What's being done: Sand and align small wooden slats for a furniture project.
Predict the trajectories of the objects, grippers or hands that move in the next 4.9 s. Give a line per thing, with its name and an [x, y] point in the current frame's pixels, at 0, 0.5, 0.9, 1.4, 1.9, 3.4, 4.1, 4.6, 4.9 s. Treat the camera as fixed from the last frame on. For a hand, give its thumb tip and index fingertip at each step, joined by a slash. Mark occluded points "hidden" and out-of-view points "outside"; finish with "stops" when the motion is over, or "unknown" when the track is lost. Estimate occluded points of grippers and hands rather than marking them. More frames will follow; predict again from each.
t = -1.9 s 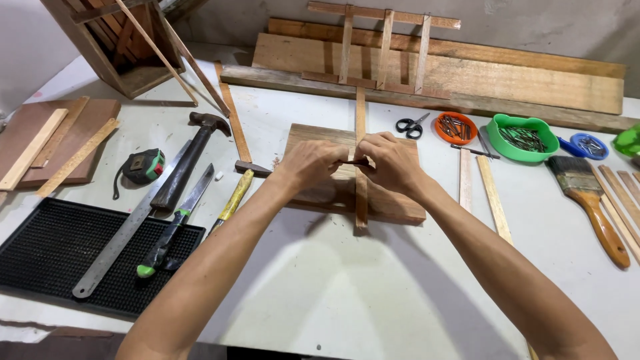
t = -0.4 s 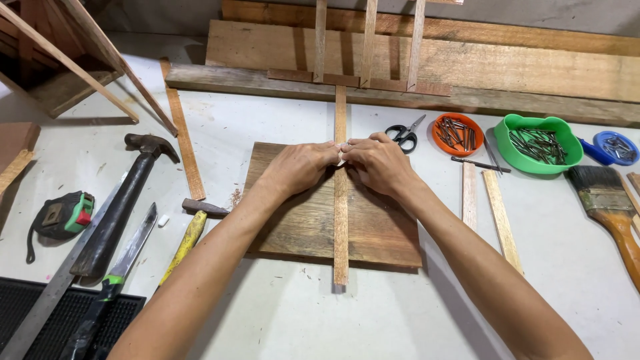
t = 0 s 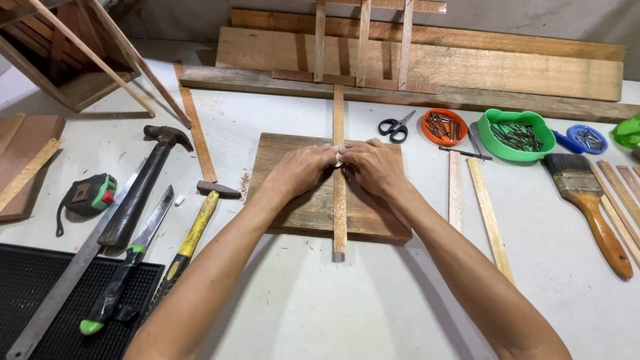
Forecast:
small piece of sandpaper: [339, 157] [346, 211] [343, 184] [338, 134] [342, 161] [339, 130] [339, 179] [339, 196] [336, 161]
left hand: [328, 156]/[339, 153] [328, 220]/[342, 211] [327, 192]/[338, 183] [332, 136]/[336, 135] [332, 167]/[341, 159] [335, 137]/[336, 135] [325, 189]/[338, 180] [326, 213]/[332, 203] [327, 171]/[329, 165]
right hand: [351, 166]/[341, 159] [359, 229]/[349, 214] [356, 195]/[346, 186] [350, 145]/[340, 137] [357, 174]/[345, 165] [350, 142]/[343, 133] [349, 191]/[342, 179] [356, 212]/[344, 198] [348, 173]/[342, 164]

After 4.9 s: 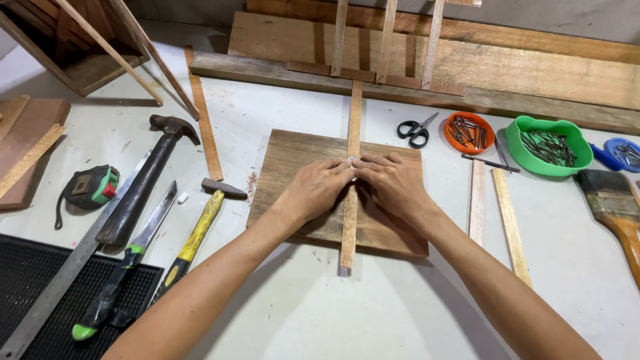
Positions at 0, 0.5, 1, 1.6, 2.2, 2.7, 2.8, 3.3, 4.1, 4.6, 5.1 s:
long thin wooden slat: [352, 170] [352, 170] [352, 170] [352, 170] [352, 170] [352, 170] [352, 170] [352, 170] [352, 170] [345, 212] [344, 221]
small piece of sandpaper: [353, 168] [354, 141] [353, 205] [357, 194] [355, 131] [351, 173] [349, 194] [354, 194] [354, 137] [356, 178] [350, 193]
left hand: [343, 179]/[345, 173] [347, 148]/[348, 144] [342, 218]/[351, 206] [346, 206]/[351, 195] [351, 138]/[354, 133] [343, 185]/[347, 173] [336, 198]/[344, 190] [344, 202]/[345, 201] [350, 145]/[349, 143] [348, 189]/[349, 179] [350, 214]/[343, 205]
right hand: [364, 181]/[358, 171] [366, 155]/[358, 144] [372, 219]/[360, 204] [372, 207]/[363, 195] [370, 143]/[361, 136] [364, 185]/[355, 176] [362, 210]/[353, 196] [366, 207]/[358, 195] [365, 148]/[358, 141] [368, 193]/[360, 181] [352, 218]/[356, 192]

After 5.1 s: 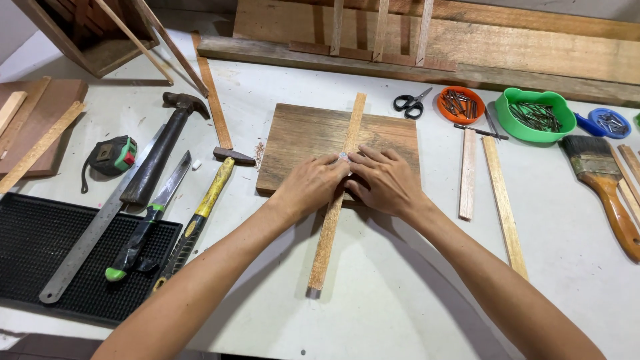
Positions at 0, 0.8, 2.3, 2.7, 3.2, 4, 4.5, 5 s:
small piece of sandpaper: [345, 161] [344, 116] [345, 163] [356, 119] [351, 143] [354, 118] [350, 152] [349, 150]
left hand: [345, 180]/[339, 173] [345, 130]/[347, 125] [335, 173]/[341, 163] [351, 129]/[356, 119] [345, 154]/[347, 142] [346, 126]/[352, 118] [343, 163]/[343, 154] [338, 163]/[340, 154]
right hand: [347, 185]/[351, 163] [337, 185]/[357, 114] [340, 184]/[361, 121] [337, 189]/[369, 118] [340, 186]/[366, 120] [335, 185]/[366, 119] [340, 189]/[363, 123] [340, 190]/[362, 123]

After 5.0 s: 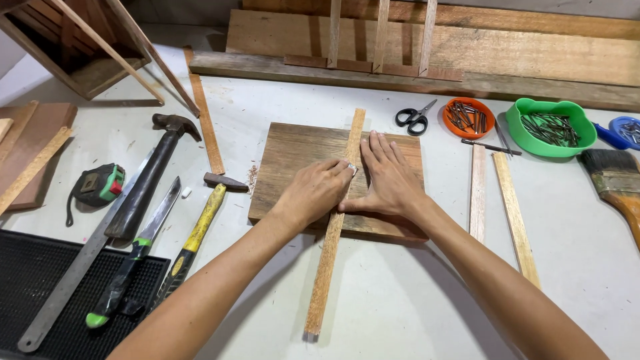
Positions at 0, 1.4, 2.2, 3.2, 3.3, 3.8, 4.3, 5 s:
small piece of sandpaper: [352, 170] [354, 140] [342, 202] [355, 151] [352, 173] [352, 177] [362, 136] [340, 197]
left hand: [341, 184]/[343, 175] [345, 151]/[349, 143] [332, 214]/[336, 200] [344, 164]/[348, 152] [341, 196]/[347, 171] [346, 199]/[348, 175] [347, 145]/[358, 138] [334, 212]/[335, 198]

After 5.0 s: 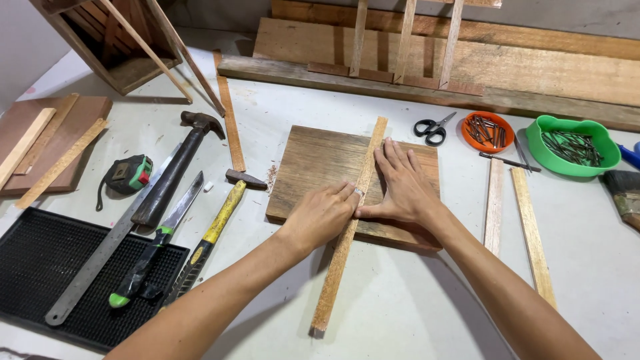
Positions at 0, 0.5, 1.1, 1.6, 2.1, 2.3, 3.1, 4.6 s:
long thin wooden slat: [353, 217] [350, 214] [353, 214] [350, 217] [354, 218] [352, 221] [355, 215] [373, 211]
small piece of sandpaper: [357, 193] [373, 139] [357, 201] [376, 141] [373, 178] [369, 197] [304, 184] [291, 189]
left hand: [350, 207]/[352, 193] [364, 148]/[362, 146] [345, 214]/[351, 199] [369, 149]/[366, 147] [364, 212]/[367, 175] [359, 209]/[365, 192] [296, 188]/[291, 185] [362, 216]/[371, 215]
right hand: [358, 218]/[381, 147] [355, 217]/[385, 145] [358, 218]/[384, 147] [354, 222]/[389, 145] [361, 219]/[390, 146] [358, 220]/[375, 153] [329, 190]/[327, 185] [386, 198]/[383, 188]

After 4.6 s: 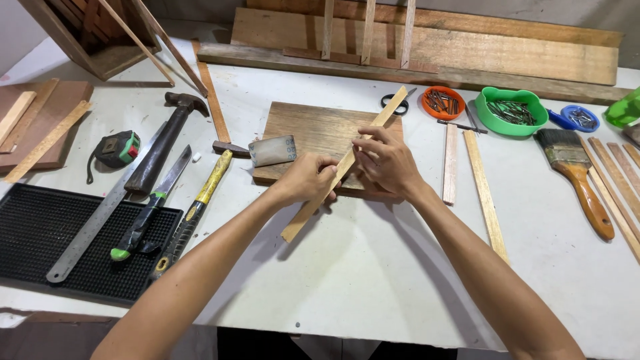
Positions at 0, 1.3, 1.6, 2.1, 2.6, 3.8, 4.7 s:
long thin wooden slat: [346, 163] [339, 165] [338, 161] [336, 156] [337, 131] stops
small piece of sandpaper: [273, 151] [273, 151] [273, 151] [273, 151] [273, 151] [271, 150] [334, 155]
left hand: [336, 167]/[344, 168] [342, 170]/[337, 147] [343, 162]/[331, 158] [343, 156]/[333, 151] [347, 130]/[335, 126] [279, 149]/[267, 115] [318, 162]/[332, 157]
right hand: [357, 154]/[354, 145] [346, 165]/[341, 145] [354, 159]/[342, 143] [357, 158]/[344, 139] [356, 135]/[343, 115] [284, 153]/[275, 115] [340, 161]/[336, 157]

